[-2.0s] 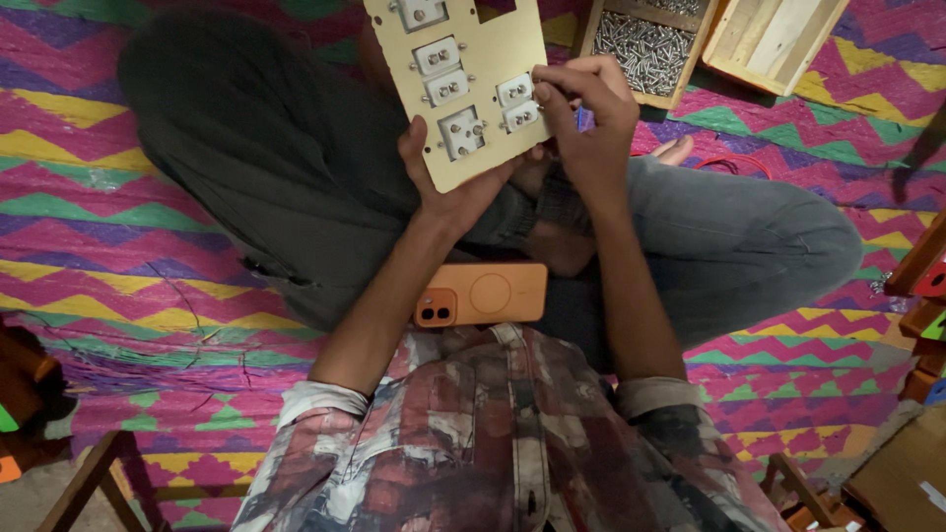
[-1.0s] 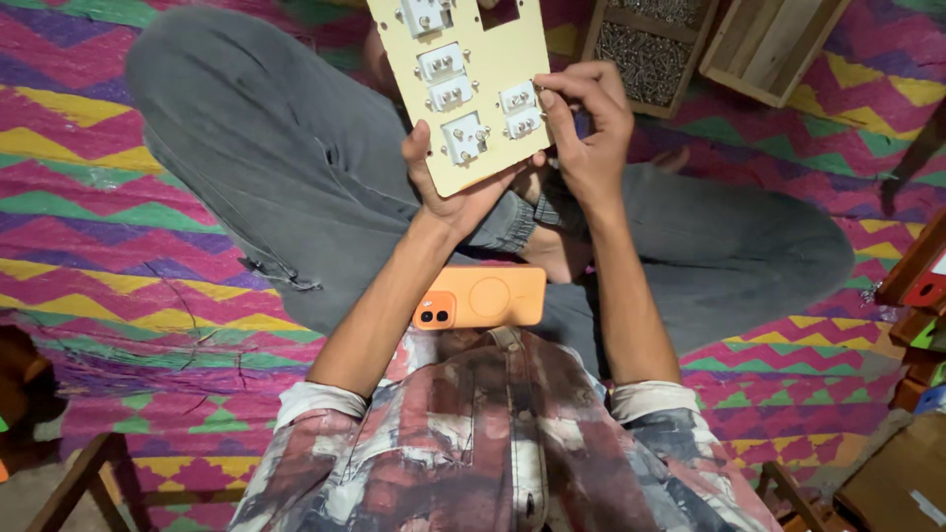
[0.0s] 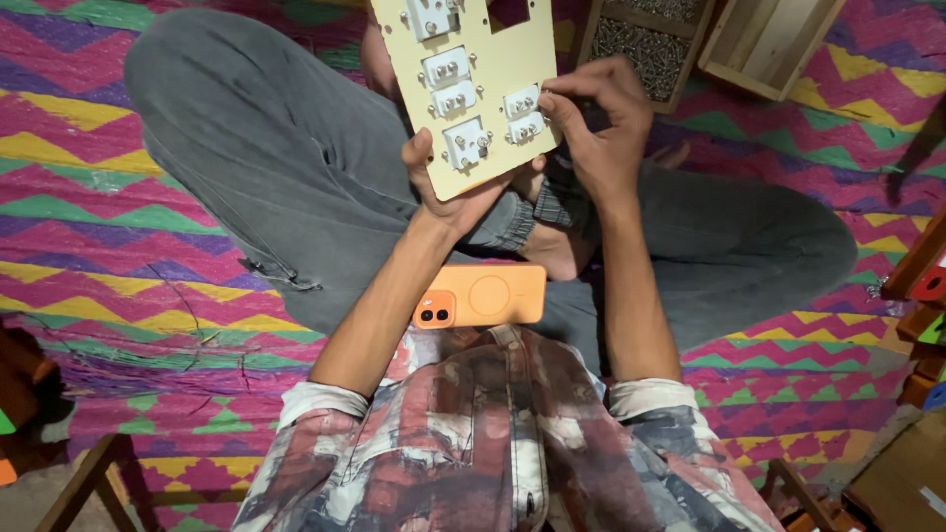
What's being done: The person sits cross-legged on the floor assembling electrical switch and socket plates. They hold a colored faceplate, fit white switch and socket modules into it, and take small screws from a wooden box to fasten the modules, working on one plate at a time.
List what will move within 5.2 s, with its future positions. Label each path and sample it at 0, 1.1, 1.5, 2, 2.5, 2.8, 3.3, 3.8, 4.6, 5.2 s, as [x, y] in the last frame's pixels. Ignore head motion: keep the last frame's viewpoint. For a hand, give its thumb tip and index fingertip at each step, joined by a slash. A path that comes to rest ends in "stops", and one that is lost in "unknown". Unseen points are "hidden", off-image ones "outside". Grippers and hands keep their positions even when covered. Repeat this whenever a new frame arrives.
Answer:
blue and cream switch faceplate: [471, 87] [456, 81] [454, 81] [456, 82] [457, 82] [456, 82] [455, 83] [451, 83] [537, 89] [519, 76]
left hand: [416, 134]/[496, 85] [394, 129]/[490, 83] [392, 131]/[485, 76] [396, 132]/[485, 76] [400, 132]/[483, 75] [397, 131]/[482, 75] [395, 130]/[484, 75] [417, 144]/[493, 83] [513, 127]/[520, 117] [504, 107]/[505, 101]
right hand: [544, 97]/[554, 83] [544, 108]/[539, 76] [538, 101]/[549, 81] [543, 112]/[554, 81] [543, 109]/[560, 89] [542, 106]/[558, 88] [537, 105]/[542, 78] [543, 106]/[561, 69] [608, 85]/[593, 54] [661, 73]/[660, 56]

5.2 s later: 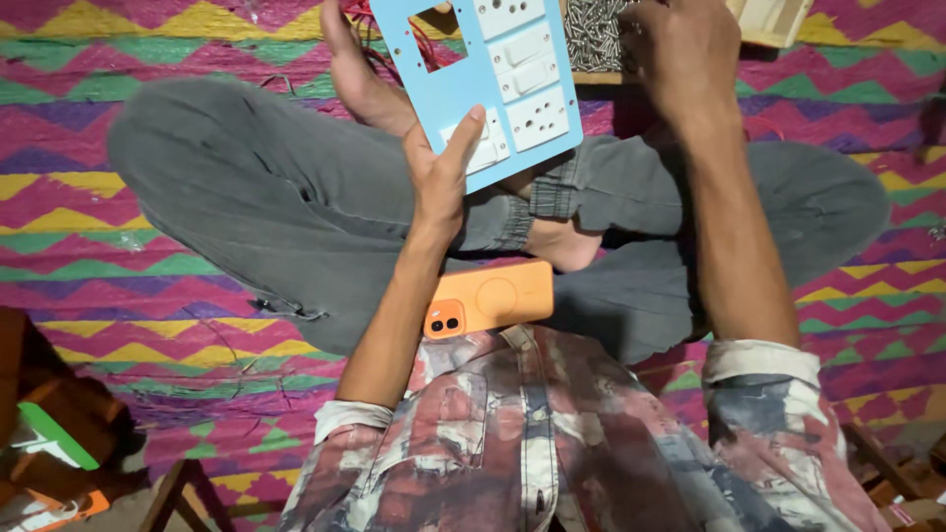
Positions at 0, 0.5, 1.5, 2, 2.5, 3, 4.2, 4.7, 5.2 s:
blue and cream switch faceplate: [485, 77] [481, 80] [477, 60] [470, 76] [474, 86] [483, 87] [465, 74] stops
small metal screw: hidden hidden hidden [567, 41] [502, 148] [492, 152] hidden hidden hidden
left hand: [473, 112]/[476, 104] [472, 117]/[477, 107] [467, 104]/[465, 82] [462, 117]/[459, 104] [477, 122]/[473, 116] [486, 124]/[485, 120] [466, 101]/[468, 95] stops
right hand: [642, 41]/[637, 24] [635, 30]/[634, 23] [647, 1]/outside [589, 43]/[576, 29] [511, 138]/[522, 129] [498, 145]/[520, 125] [494, 164]/[484, 113] [501, 134]/[488, 101] [503, 136]/[489, 105]

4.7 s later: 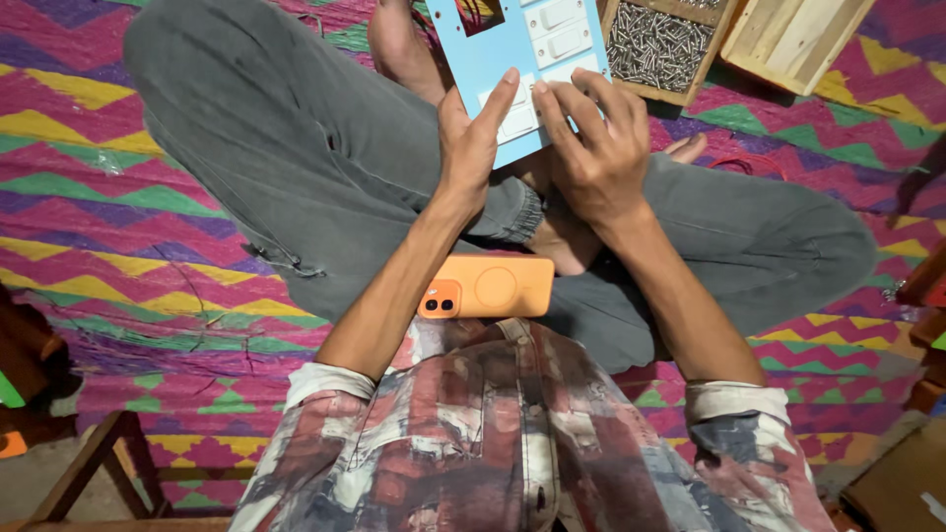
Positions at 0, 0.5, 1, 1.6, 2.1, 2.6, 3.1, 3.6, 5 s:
blue and cream switch faceplate: [520, 53] [522, 55] [522, 52] [524, 52] [577, 67] [550, 132] [543, 130] [548, 123] [531, 109]
left hand: [510, 77]/[514, 73] [511, 81]/[515, 75] [515, 82]/[518, 76] [504, 84]/[517, 72] [417, 89]/[453, 69] [525, 151]/[550, 115] [553, 149]/[558, 130] [557, 140]/[557, 117] [538, 128]/[542, 111]
right hand: [543, 121]/[540, 84] [544, 123]/[540, 89] [545, 126]/[541, 90] [554, 118]/[550, 83] [679, 70]/[647, 92] [632, 73]/[612, 95] [607, 65]/[607, 78] [615, 55]/[616, 59] unknown

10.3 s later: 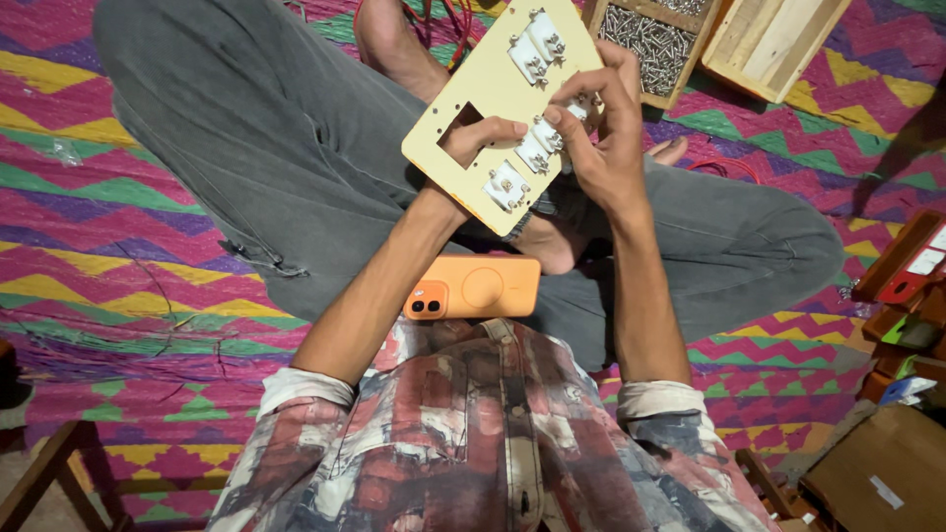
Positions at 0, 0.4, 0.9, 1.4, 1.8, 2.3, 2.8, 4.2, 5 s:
blue and cream switch faceplate: [508, 112] [508, 112] [507, 113] [507, 111] [507, 112] [504, 112] [496, 103] [568, 120] [559, 128]
left hand: [516, 129]/[537, 115] [516, 130]/[538, 118] [516, 131]/[537, 114] [515, 130]/[540, 120] [512, 132]/[534, 117] [512, 132]/[537, 114] [498, 110]/[528, 96] [522, 90]/[527, 77] [527, 91]/[521, 84]
right hand: [547, 108]/[561, 90] [547, 110]/[564, 83] [541, 111]/[552, 91] [540, 109]/[551, 96] [542, 109]/[552, 79] [541, 112]/[553, 83] [569, 153]/[581, 73] [670, 94]/[657, 79] [655, 88]/[630, 99]

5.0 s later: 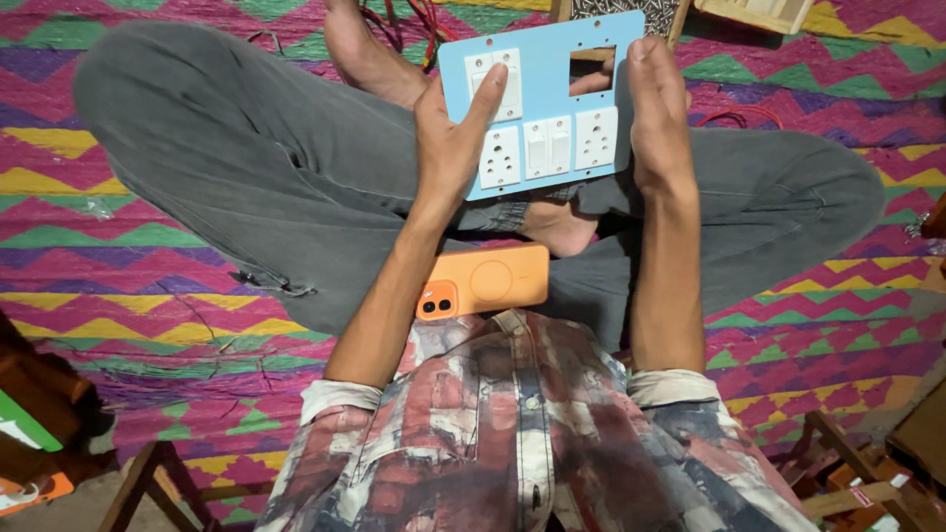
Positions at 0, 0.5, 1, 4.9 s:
blue and cream switch faceplate: [542, 106] [549, 116] [544, 118] [518, 123]
left hand: [500, 75]/[496, 67] [506, 78]/[510, 79] [509, 78]/[507, 80] [505, 88]/[479, 55]
right hand: [637, 45]/[614, 61] [639, 44]/[606, 56] [662, 39]/[640, 28] outside

